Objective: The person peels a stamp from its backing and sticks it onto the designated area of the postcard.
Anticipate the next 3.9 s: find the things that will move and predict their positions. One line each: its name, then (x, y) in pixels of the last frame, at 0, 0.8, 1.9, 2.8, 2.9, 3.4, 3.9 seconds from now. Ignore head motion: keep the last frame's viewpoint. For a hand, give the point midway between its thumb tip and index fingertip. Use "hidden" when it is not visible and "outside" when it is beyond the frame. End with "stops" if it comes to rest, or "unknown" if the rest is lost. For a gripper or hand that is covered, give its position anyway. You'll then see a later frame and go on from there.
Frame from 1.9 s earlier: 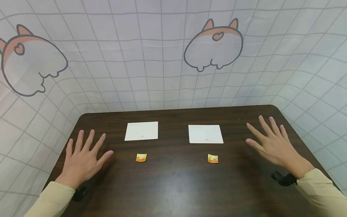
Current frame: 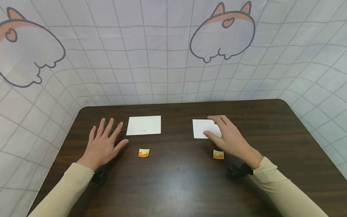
left hand: (126, 131) (131, 130) (136, 129) (135, 130) unknown
right hand: (205, 125) (166, 138) (146, 150) (146, 152) (147, 151) (148, 149) (147, 149)

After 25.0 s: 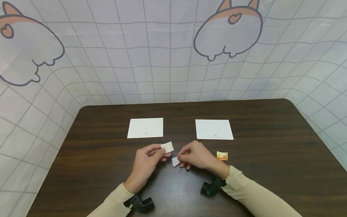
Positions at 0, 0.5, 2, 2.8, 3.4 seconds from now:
right hand: (177, 157) (180, 157) (180, 147) (180, 144) (178, 146)

